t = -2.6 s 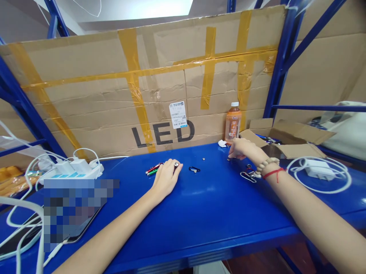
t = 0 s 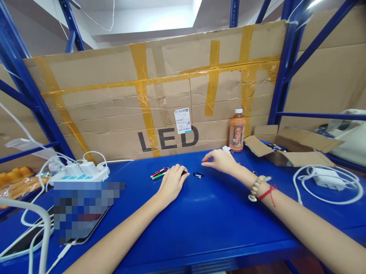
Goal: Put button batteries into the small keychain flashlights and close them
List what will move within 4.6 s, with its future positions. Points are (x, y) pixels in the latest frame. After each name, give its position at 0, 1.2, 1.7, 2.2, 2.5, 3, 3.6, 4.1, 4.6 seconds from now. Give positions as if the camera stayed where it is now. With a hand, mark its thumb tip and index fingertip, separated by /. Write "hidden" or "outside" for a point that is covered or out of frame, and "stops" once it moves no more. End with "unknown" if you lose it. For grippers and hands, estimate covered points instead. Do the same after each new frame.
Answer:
right hand: (205, 161)/(205, 162) (235, 156)/(241, 158) (223, 168)/(220, 165) (209, 172)/(207, 169) (209, 171)/(206, 169) (210, 172)/(206, 169) (208, 171)/(205, 170) (206, 171)/(203, 171) (195, 168)/(193, 165)

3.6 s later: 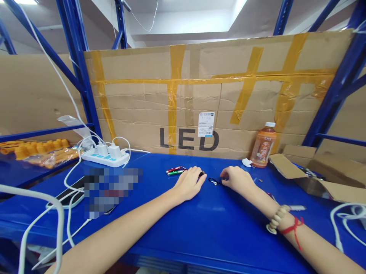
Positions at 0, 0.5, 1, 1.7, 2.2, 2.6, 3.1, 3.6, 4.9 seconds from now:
small dark keychain flashlight body: (202, 174) (203, 175) (202, 175) (208, 174) (208, 174) (206, 174) (207, 179) (210, 177) (206, 172)
left hand: (207, 175)/(202, 179) (208, 176)/(205, 180) (207, 175)/(204, 180) (207, 175)/(207, 180) (206, 176)/(210, 175) (206, 174)/(211, 176) (206, 178)/(210, 181) (207, 177)/(212, 179) (204, 173)/(209, 174)
right hand: (225, 179)/(222, 178) (223, 179)/(219, 178) (213, 173)/(211, 169) (211, 170)/(211, 165) (207, 173)/(209, 172) (209, 178)/(209, 178) (208, 179)/(212, 182) (209, 176)/(212, 180) (209, 175)/(206, 170)

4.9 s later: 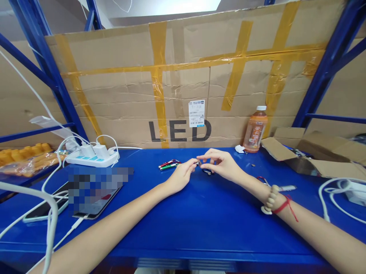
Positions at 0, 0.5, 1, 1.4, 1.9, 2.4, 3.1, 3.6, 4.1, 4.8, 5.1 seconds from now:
small dark keychain flashlight body: (198, 163) (199, 166) (199, 170) (198, 168) (200, 165) (196, 162) (200, 166) (199, 168) (199, 169) (201, 168) (202, 170)
left hand: (196, 165)/(201, 165) (197, 167)/(202, 171) (198, 170)/(200, 173) (198, 169)/(200, 172) (197, 167)/(206, 164) (196, 164)/(200, 162) (198, 169)/(204, 169) (197, 170)/(202, 171) (198, 171)/(199, 173) (200, 171)/(207, 167) (200, 172)/(208, 168)
right hand: (201, 166)/(197, 161) (203, 168)/(200, 171) (200, 171)/(204, 174) (198, 169)/(202, 172) (199, 165)/(205, 171) (202, 162)/(198, 160) (204, 168)/(203, 171) (201, 169)/(204, 173) stops

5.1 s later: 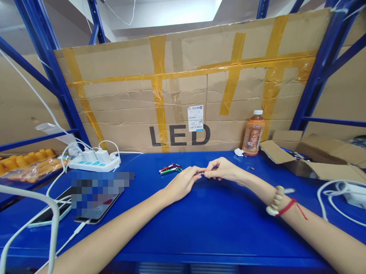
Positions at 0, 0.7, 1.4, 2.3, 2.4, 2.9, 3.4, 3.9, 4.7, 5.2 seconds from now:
left hand: (200, 176)/(207, 171) (202, 179)/(209, 178) (199, 175)/(206, 175) (197, 171)/(201, 175) (197, 171)/(201, 175) (199, 175)/(203, 179) (199, 177)/(203, 179) (200, 177)/(200, 180) (198, 173)/(199, 174) (197, 172)/(203, 169)
right hand: (202, 175)/(206, 176) (205, 180)/(205, 177) (201, 175)/(202, 171) (204, 168)/(196, 169) (205, 167)/(196, 169) (205, 172)/(205, 178) (206, 174)/(205, 180) (202, 178)/(205, 179) (196, 171)/(203, 175) (196, 171)/(202, 174)

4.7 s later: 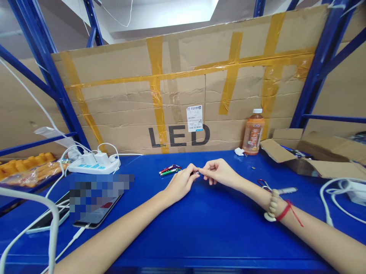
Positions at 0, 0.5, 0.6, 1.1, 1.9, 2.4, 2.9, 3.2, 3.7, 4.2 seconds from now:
small dark keychain flashlight body: (197, 173) (197, 170) (196, 171) (196, 170) (197, 167) (200, 173) (202, 174) (202, 173) (202, 178) (199, 174)
left hand: (198, 174)/(199, 175) (197, 173)/(203, 170) (197, 172)/(203, 170) (197, 173)/(202, 170) (194, 170)/(199, 168) (199, 175)/(204, 178) (201, 177)/(207, 178) (200, 175)/(206, 176) (200, 179)/(202, 182) (199, 177)/(204, 175)
right hand: (196, 173)/(204, 176) (196, 172)/(202, 175) (196, 172)/(202, 175) (196, 173)/(202, 176) (200, 169)/(198, 166) (202, 176)/(207, 178) (203, 175)/(208, 176) (203, 174)/(206, 174) (202, 179)/(206, 179) (199, 175)/(203, 178)

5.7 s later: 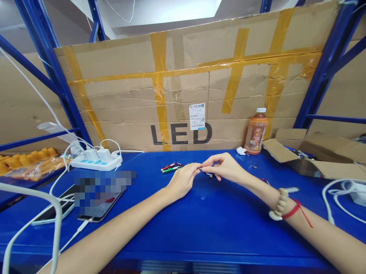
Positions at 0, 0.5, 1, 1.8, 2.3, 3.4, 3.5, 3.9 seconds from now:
left hand: (199, 170)/(204, 169) (201, 174)/(204, 172) (201, 174)/(204, 172) (199, 170)/(206, 169) (201, 176)/(204, 177) (201, 173)/(203, 172) stops
right hand: (200, 169)/(200, 168) (202, 172)/(208, 169) (201, 172)/(210, 168) (203, 170)/(203, 173) (204, 175)/(207, 179) (201, 169)/(206, 175) (201, 169)/(206, 176) (201, 173)/(206, 176)

